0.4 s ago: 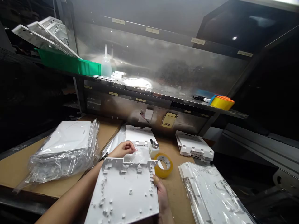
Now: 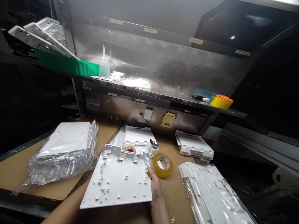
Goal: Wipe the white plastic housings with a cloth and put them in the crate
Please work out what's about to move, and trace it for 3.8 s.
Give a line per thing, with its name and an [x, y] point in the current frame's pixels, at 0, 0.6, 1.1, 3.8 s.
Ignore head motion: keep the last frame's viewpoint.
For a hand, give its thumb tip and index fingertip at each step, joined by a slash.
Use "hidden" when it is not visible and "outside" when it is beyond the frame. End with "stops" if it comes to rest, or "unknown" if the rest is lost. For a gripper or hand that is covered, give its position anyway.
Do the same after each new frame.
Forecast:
white plastic housing: [121, 178] [116, 192] [114, 196] [161, 164]
left hand: [136, 153]/[136, 154] [133, 158]/[134, 155] [137, 160]/[137, 158] [137, 151]/[137, 149]
right hand: [147, 166]/[140, 162] [144, 175]/[139, 169] [142, 177]/[138, 169] [175, 183]/[182, 177]

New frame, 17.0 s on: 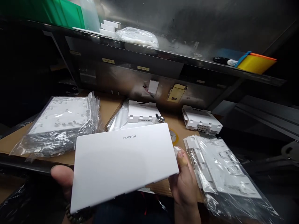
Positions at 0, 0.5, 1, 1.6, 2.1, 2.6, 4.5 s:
white plastic housing: [124, 166] [126, 166] [132, 160] [139, 160] [145, 156] [135, 146] [130, 168]
small white cloth: [177, 151] [178, 151] [196, 152] [183, 157] [189, 168] [127, 179] [171, 139]
right hand: [179, 150]/[171, 148] [180, 151]/[174, 149] [196, 155]/[196, 151] [189, 150]/[182, 148] [191, 163]/[184, 161] [134, 180]/[129, 174] [175, 142]/[174, 136]

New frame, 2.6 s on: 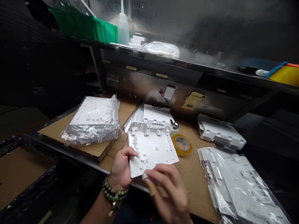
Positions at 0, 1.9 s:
white plastic housing: [152, 148] [145, 168]
small white cloth: [145, 177] [188, 147]
left hand: [139, 154]/[139, 131] [119, 151]/[126, 144]
right hand: [151, 179]/[147, 173] [192, 150]/[191, 145]

